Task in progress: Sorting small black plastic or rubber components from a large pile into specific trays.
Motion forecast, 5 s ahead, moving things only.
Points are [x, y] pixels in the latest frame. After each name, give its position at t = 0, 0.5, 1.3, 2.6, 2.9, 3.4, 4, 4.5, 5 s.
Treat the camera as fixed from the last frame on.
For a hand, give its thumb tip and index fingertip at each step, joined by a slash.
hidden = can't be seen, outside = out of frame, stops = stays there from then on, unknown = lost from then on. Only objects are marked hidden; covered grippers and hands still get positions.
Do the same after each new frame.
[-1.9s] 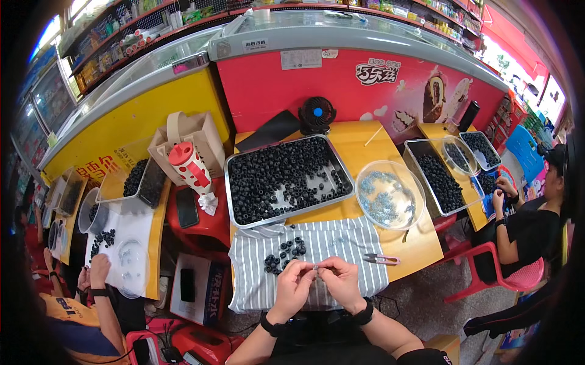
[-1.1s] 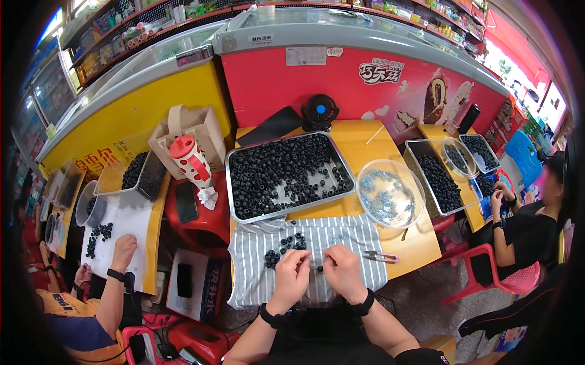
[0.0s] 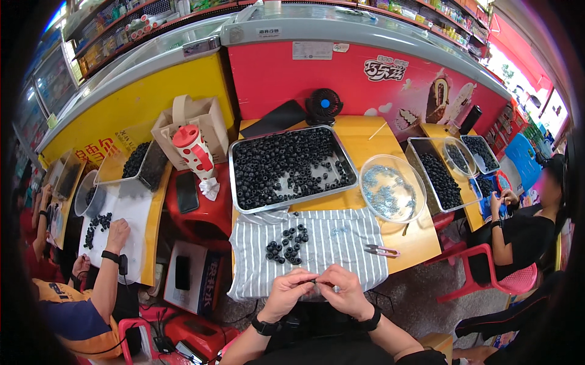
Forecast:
small black plastic cap: [314, 281] [302, 279] [290, 275] [292, 274] [292, 274] [293, 273] [297, 274] [315, 273] [317, 276]
small black plastic cap: hidden hidden [299, 254] [315, 250] [316, 250] [318, 249] stops
tiny black plastic insert: hidden hidden hidden hidden hidden hidden hidden [334, 268] [322, 277]
left hand: [311, 286]/[316, 276] [298, 282]/[302, 274] [284, 278]/[289, 270] [286, 278]/[291, 270] [288, 277]/[292, 269] [289, 277]/[293, 269] [293, 278]/[298, 271] [308, 274]/[313, 268] [311, 278]/[316, 270]
right hand: [322, 286]/[321, 282] [317, 276]/[315, 267] [306, 258]/[310, 254] [331, 253]/[329, 250] [308, 237]/[304, 235] [303, 240]/[301, 238] [339, 268]/[340, 263] [336, 272]/[335, 268] [324, 282]/[325, 278]

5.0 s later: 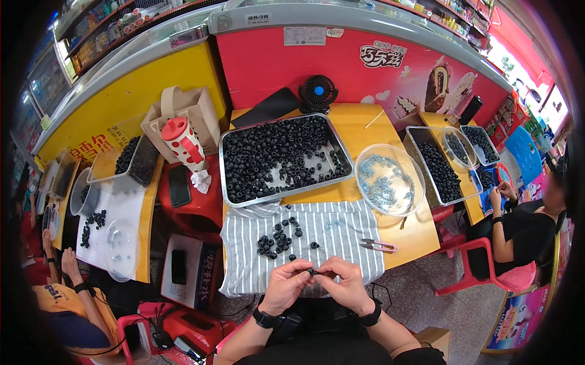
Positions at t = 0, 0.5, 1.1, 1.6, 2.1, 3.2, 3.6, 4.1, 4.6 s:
left hand: [306, 274]/[310, 265] [308, 277]/[313, 269] [303, 282]/[311, 262] [312, 267]/[312, 256] [313, 256]/[315, 247] [319, 264]/[326, 251] [320, 262]/[326, 251] [320, 261]/[325, 251] [313, 257]/[315, 250]
right hand: [318, 278]/[319, 274] [318, 280]/[320, 276] [305, 290]/[302, 280] [455, 182]/[460, 172] [326, 257]/[326, 248] [329, 254]/[324, 245] [327, 256]/[320, 241] [327, 255]/[322, 244] [330, 256]/[324, 251]

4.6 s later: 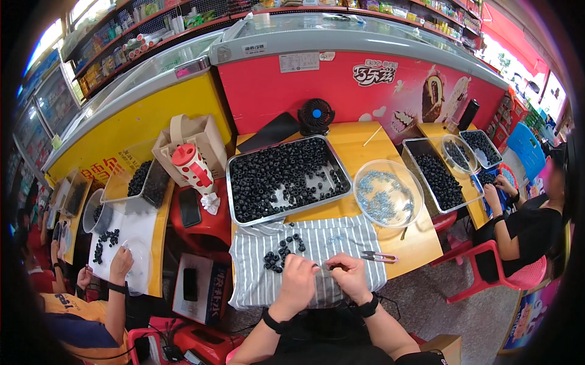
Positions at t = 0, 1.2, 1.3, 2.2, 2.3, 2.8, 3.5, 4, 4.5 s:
small black plastic cap: hidden [295, 273] [292, 273] [303, 278] [302, 279] [305, 281] [309, 277] stops
small black plastic cap: [302, 247] [302, 247] [301, 265] [321, 259] stops
tiny black plastic insert: hidden hidden hidden [335, 266] [335, 266] [335, 266] [335, 266] [315, 276] hidden
left hand: [316, 270]/[317, 263] [295, 276]/[294, 270] [294, 277]/[293, 271] [295, 281]/[303, 273] [296, 282]/[301, 274] [300, 284]/[305, 275] [303, 276]/[308, 271] [304, 275]/[311, 268] [307, 281]/[311, 274]
right hand: [332, 269]/[327, 264] [334, 270]/[330, 266] [320, 272]/[315, 268] [314, 285]/[315, 282] [314, 285]/[315, 283] [312, 289]/[313, 286] [346, 263]/[348, 259] [319, 279]/[319, 275] [315, 283]/[317, 280]

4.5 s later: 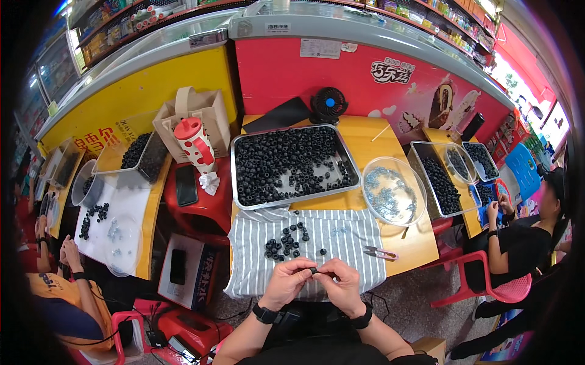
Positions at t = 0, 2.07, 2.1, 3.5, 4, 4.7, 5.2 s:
pink-handled thread snips: [380, 254] [380, 254] [380, 254] [380, 254] [382, 246] [338, 280] [343, 274]
small black plastic cap: hidden hidden hidden [303, 267] [311, 275] [313, 275] [316, 270]
right hand: [317, 275]/[320, 272] [447, 205]/[450, 197] [455, 200]/[459, 192] [341, 262]/[344, 257] [379, 253]/[380, 248] [321, 283]/[315, 282] [326, 278]/[321, 277]

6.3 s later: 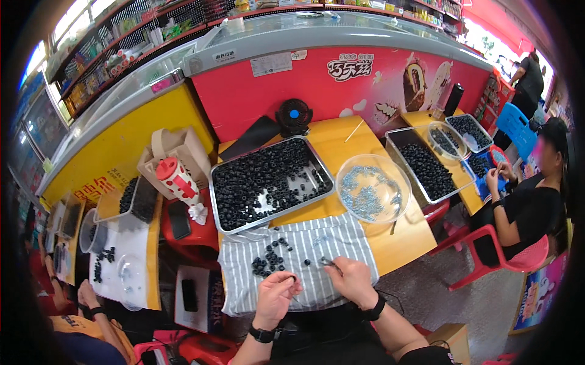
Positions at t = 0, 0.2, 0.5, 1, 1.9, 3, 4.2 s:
pink-handled thread snips: [330, 264] [343, 253] [345, 255] [350, 259] stops
left hand: [287, 279]/[291, 274] [282, 280]/[287, 275] [287, 280]/[291, 275] [296, 274]/[294, 269] [313, 279]/[315, 272] [308, 279]/[311, 272] [322, 275]/[323, 270]
right hand: [328, 268]/[337, 269] [342, 259]/[348, 253] [338, 248]/[341, 243] [322, 262]/[323, 257] [323, 278]/[319, 275] [317, 275]/[316, 273] [334, 273]/[333, 272]

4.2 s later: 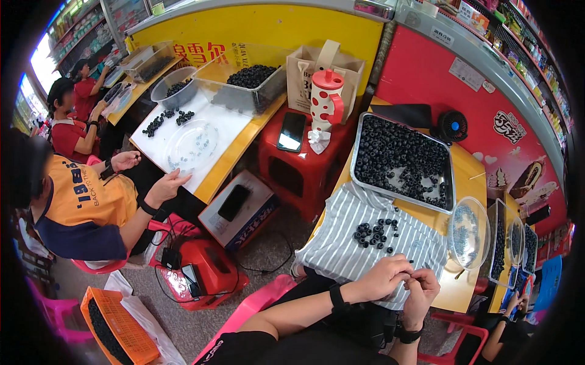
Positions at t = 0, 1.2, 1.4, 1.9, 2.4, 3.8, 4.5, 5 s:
small black plastic cap: [389, 250] [389, 250] [389, 250] [389, 250] [389, 250] [389, 250] [395, 263] [384, 274]
left hand: [407, 276]/[410, 272] [397, 267]/[398, 269] [391, 268]/[395, 267] [391, 269]/[399, 266] [393, 268]/[396, 267] [387, 259]/[391, 252] [396, 268]/[399, 262] [381, 275]/[385, 269]
right hand: [410, 280]/[412, 278] [427, 264]/[427, 263] [427, 257]/[425, 251] [401, 271]/[400, 266] [397, 272]/[397, 268] [412, 275]/[412, 273] [403, 282]/[404, 279] [387, 283]/[388, 280]

